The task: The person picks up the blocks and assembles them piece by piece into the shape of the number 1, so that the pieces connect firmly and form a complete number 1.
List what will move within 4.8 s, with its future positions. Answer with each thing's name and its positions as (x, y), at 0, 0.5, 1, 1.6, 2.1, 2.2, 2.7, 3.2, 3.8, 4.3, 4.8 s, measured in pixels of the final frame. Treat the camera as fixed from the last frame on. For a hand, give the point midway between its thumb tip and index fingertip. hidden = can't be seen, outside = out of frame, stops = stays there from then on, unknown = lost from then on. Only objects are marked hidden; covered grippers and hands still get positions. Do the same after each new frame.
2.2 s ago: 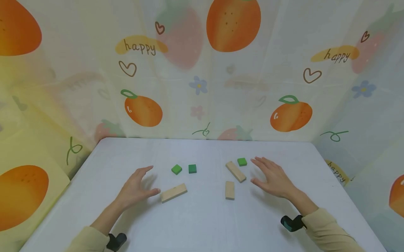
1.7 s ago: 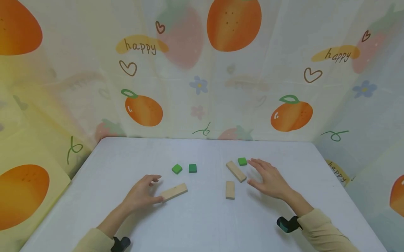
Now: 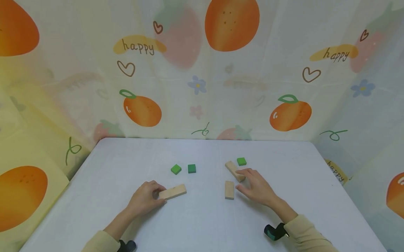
long wooden block: (172, 193) (172, 192) (171, 190) (176, 190) (186, 193) (188, 193) (198, 201) (206, 209) (209, 217) (212, 223) (212, 225)
left hand: (163, 195) (162, 195) (161, 192) (166, 193) (175, 195) (176, 196) (186, 202) (193, 210) (197, 216) (200, 222) (201, 226)
right hand: (233, 179) (230, 183) (228, 186) (227, 188) (227, 188) (227, 189) (226, 189) (226, 188) (223, 185) (222, 186) (219, 187)

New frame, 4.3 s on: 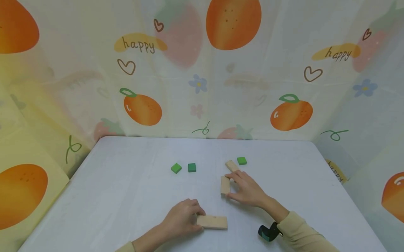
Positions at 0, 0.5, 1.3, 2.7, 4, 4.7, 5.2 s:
short wooden block: (225, 186) (222, 188) (218, 194) (213, 207) stops
right hand: (222, 185) (219, 187) (215, 193) (209, 206) (209, 208) (209, 205) (216, 193)

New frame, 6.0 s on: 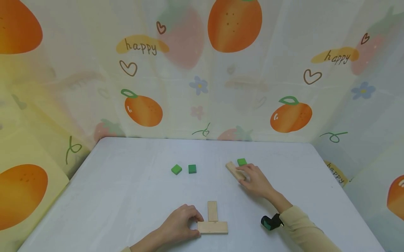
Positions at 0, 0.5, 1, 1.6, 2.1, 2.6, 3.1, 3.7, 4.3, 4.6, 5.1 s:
long wooden block: (235, 172) (235, 172) (235, 173) (232, 173) (232, 173) (232, 173) (232, 174) (232, 174) (231, 174) (230, 174) (225, 178)
right hand: (234, 175) (235, 177) (232, 179) (229, 178) (230, 174) (229, 172) (229, 171) (228, 172) (227, 172) (226, 173) (221, 177)

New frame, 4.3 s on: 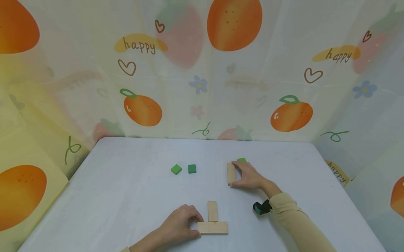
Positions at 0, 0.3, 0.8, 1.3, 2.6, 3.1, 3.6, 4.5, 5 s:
long wooden block: (231, 174) (230, 174) (225, 178) (218, 184) (212, 188) stops
right hand: (227, 172) (226, 173) (221, 177) (214, 183) (207, 186) (207, 187) (208, 186) (209, 185) (212, 177)

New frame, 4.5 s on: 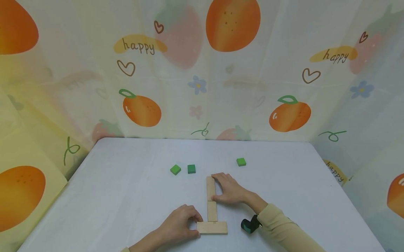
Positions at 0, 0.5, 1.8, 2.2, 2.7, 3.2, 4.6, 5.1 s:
right hand: (208, 185) (211, 177) (235, 160) (238, 160) (237, 161) (237, 160) (237, 160) (229, 161)

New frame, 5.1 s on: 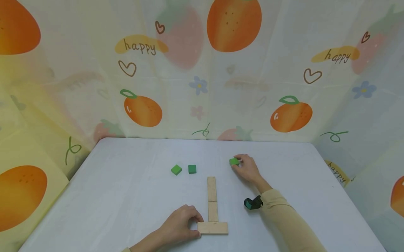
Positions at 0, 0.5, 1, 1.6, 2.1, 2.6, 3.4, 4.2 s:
light green square block: (234, 162) (225, 164) (219, 167) (216, 169) (213, 170) stops
right hand: (230, 161) (220, 163) (214, 166) (211, 168) (209, 170) (208, 171) (210, 169) (211, 169)

